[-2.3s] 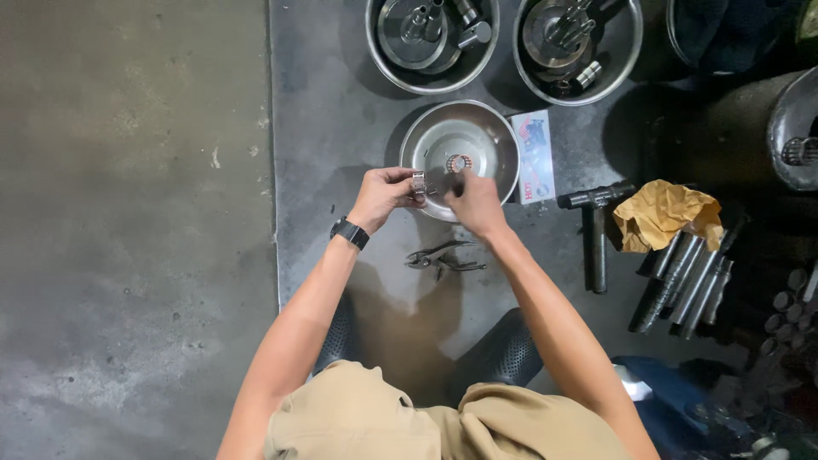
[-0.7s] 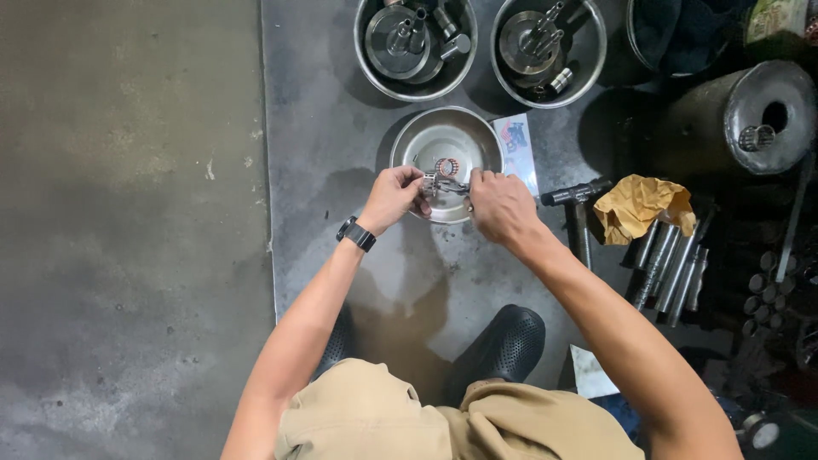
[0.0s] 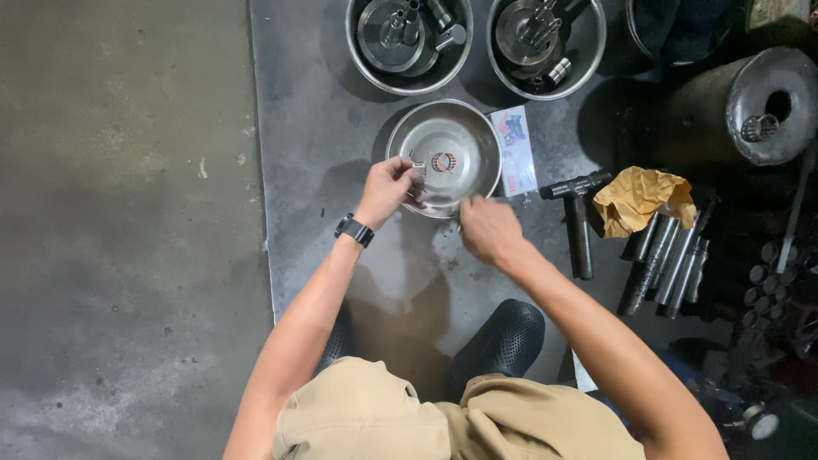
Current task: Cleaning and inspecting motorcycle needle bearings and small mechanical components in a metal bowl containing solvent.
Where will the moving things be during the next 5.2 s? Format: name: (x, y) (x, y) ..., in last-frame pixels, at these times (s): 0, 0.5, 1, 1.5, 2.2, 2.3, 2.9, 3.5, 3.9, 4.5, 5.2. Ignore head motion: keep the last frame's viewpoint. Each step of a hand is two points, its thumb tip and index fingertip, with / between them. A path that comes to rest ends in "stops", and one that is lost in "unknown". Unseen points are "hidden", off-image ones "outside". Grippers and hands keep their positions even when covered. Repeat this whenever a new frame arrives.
silver needle bearing: (417, 174) (407, 176) (409, 181) (425, 185) (402, 179) (408, 178) (427, 182) (401, 166) (413, 172) stops
metal pliers: (456, 222) (440, 248) (440, 248) (440, 248) (440, 248) (440, 248) (440, 248) (435, 243) (448, 235) (442, 177) (440, 178)
left hand: (417, 169)/(421, 172) (408, 172)/(410, 173) (406, 175)/(413, 175) (417, 181)/(422, 181) (400, 171)/(405, 171) (404, 173)/(409, 172) (419, 178)/(425, 181) (402, 161)/(408, 164) (411, 166)/(418, 171) stops
right hand: (471, 221)/(472, 209) (433, 192)/(435, 188) (434, 187)/(438, 178) (431, 178)/(433, 173) (429, 196)/(434, 181) (433, 179)/(434, 168) (432, 178)/(434, 174) (439, 265)/(428, 237) (446, 257)/(443, 253) (473, 178)/(468, 147) (458, 188)/(467, 178)

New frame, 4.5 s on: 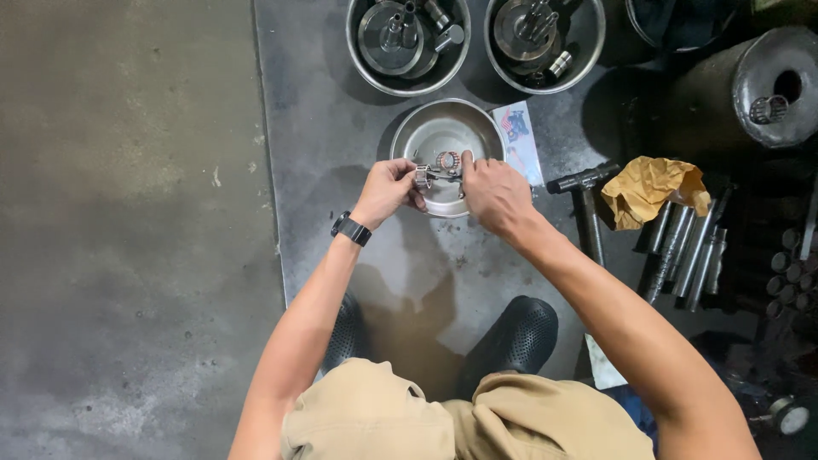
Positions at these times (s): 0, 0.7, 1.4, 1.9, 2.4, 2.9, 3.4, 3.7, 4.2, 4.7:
silver needle bearing: (422, 178) (420, 176) (409, 166) (401, 173) (407, 176) (421, 181) (394, 173) (406, 171) (431, 179) (410, 171)
metal pliers: (447, 178) (446, 179) (450, 229) (451, 244) stops
left hand: (418, 169)/(424, 177) (417, 170)/(423, 176) (407, 162)/(410, 165) (397, 169)/(402, 168) (404, 171)/(413, 171) (412, 175)/(417, 177) (391, 164)/(397, 166) (401, 166)/(408, 165) (420, 175)/(426, 175) (405, 166)/(410, 170)
right hand: (478, 177)/(472, 147) (464, 188)/(473, 177) (471, 230)/(468, 221) (425, 188)/(432, 184) (440, 181)/(438, 168) (426, 170)/(426, 164) (420, 164)/(418, 151) (430, 159)/(425, 148) (432, 171)/(438, 164) (463, 259)/(458, 234)

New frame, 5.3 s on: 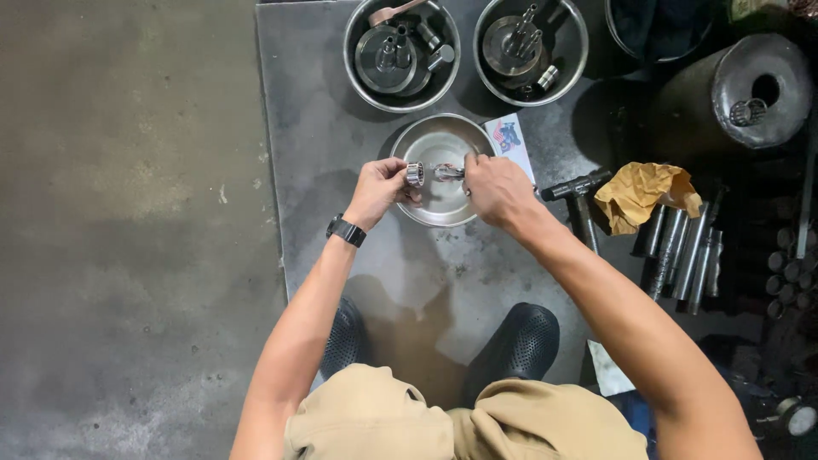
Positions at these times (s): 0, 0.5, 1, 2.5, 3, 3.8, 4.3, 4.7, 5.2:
metal pliers: (458, 174) (445, 179) (463, 182) (523, 159) (523, 159) (523, 159) (523, 159) (537, 154) (449, 172)
right hand: (475, 181)/(476, 168) (460, 187)/(469, 181) (471, 192)/(477, 184) (432, 181)/(427, 173) (434, 185)/(435, 180) (433, 187)/(430, 178) (471, 158)/(472, 159) (529, 175)/(551, 164) (454, 188)/(469, 180)

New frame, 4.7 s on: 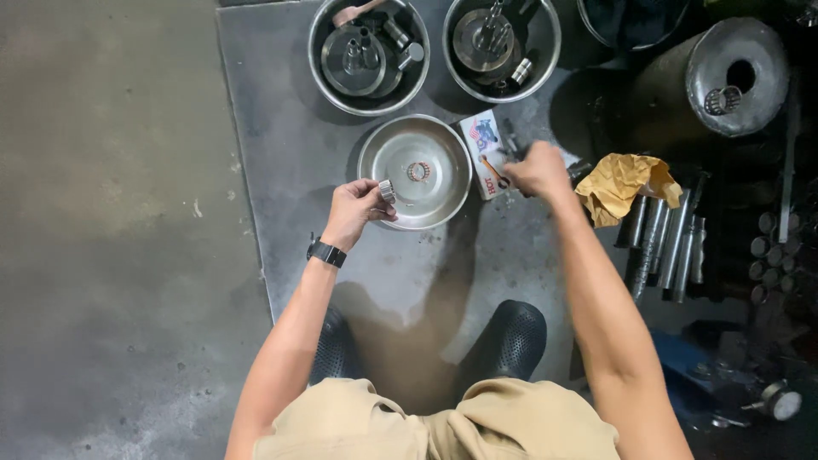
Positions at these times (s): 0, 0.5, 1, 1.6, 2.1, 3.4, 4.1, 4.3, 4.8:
metal pliers: (514, 148) (422, 174) (411, 179) (418, 175) (488, 139) (502, 144) stops
left hand: (381, 184)/(388, 188) (380, 170)/(390, 176) (383, 170)/(389, 174) (388, 170)/(395, 175) (386, 170)/(392, 173) (389, 177)/(398, 175) (376, 173)/(383, 173) (379, 176)/(387, 176) (391, 179)/(398, 180)
right hand: (507, 170)/(529, 157) (428, 190)/(444, 181) (436, 185)/(442, 173) (440, 190)/(444, 175) (486, 160)/(504, 150) (411, 177)/(410, 168) (399, 201)/(401, 192) (411, 206)/(414, 196) (410, 177)/(409, 169)

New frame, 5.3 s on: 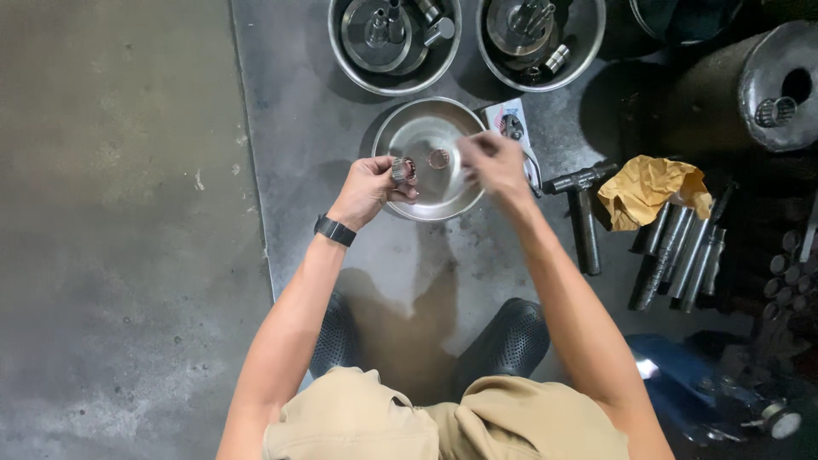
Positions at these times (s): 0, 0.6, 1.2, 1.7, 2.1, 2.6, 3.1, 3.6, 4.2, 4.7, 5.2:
silver needle bearing: (403, 170) (393, 172) (402, 176) (410, 183) (413, 185) (414, 179) (386, 176) (385, 173) (388, 183) (374, 178) (383, 180)
metal pliers: (520, 144) (535, 149) (449, 186) (436, 186) (436, 190) (437, 185) (511, 145) stops
left hand: (405, 166)/(409, 170) (393, 169)/(401, 172) (398, 169)/(407, 174) (404, 176)/(411, 181) (407, 179)/(414, 183) (407, 175)/(412, 175) (381, 171)/(388, 164) (381, 170)/(387, 164) (377, 179)/(384, 164) (366, 171)/(376, 165) (382, 178)/(389, 170)
right hand: (458, 145)/(460, 146) (535, 160)/(533, 156) (470, 203)/(472, 182) (461, 191)/(463, 167) (451, 198)/(466, 198) (455, 197)/(464, 189) (500, 155)/(517, 132) (433, 175)/(438, 144) (445, 181)/(451, 150) (422, 191)/(424, 180) (423, 176)/(419, 166)

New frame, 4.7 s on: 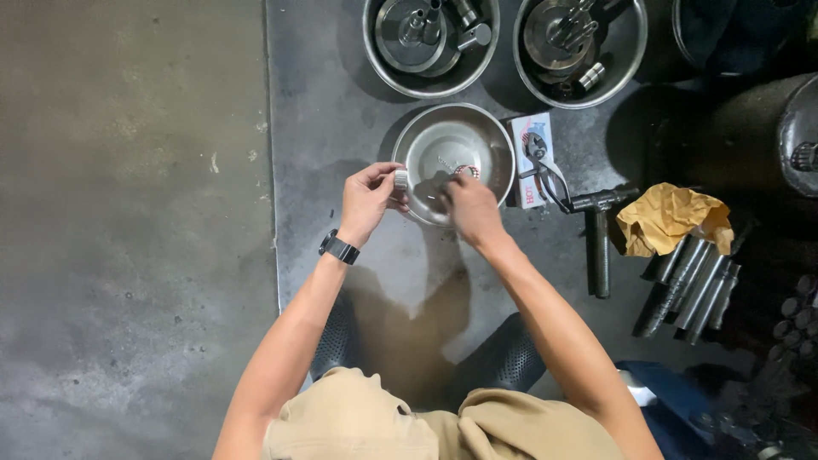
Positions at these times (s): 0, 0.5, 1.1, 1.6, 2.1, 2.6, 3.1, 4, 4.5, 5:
silver needle bearing: (400, 180) (410, 184) (428, 197) (413, 186) (428, 185) (435, 189) (426, 185) (413, 167) (423, 190) (440, 205)
copper bearing cage: (467, 172) (467, 172) (467, 172) (467, 172) (467, 172) (467, 172) (467, 172) (471, 176) (469, 211) (473, 231)
metal pliers: (543, 167) (543, 167) (543, 167) (553, 169) (475, 202) (463, 196) (468, 258) (462, 279) stops
left hand: (394, 173)/(404, 167) (409, 181)/(416, 174) (421, 191)/(429, 190) (408, 180)/(416, 183) (423, 178)/(433, 182) (434, 182)/(440, 184) (419, 180)/(426, 178) (421, 175)/(415, 174) (419, 201)/(430, 201) (451, 243)/(454, 206)
right hand: (445, 197)/(448, 186) (450, 184)/(447, 174) (445, 188)/(447, 181) (543, 187)/(562, 170) (486, 214)/(493, 199) (485, 211)/(493, 191) (482, 263)/(479, 251) (466, 191)/(482, 158) (462, 223)/(481, 192) (475, 233)/(493, 220)

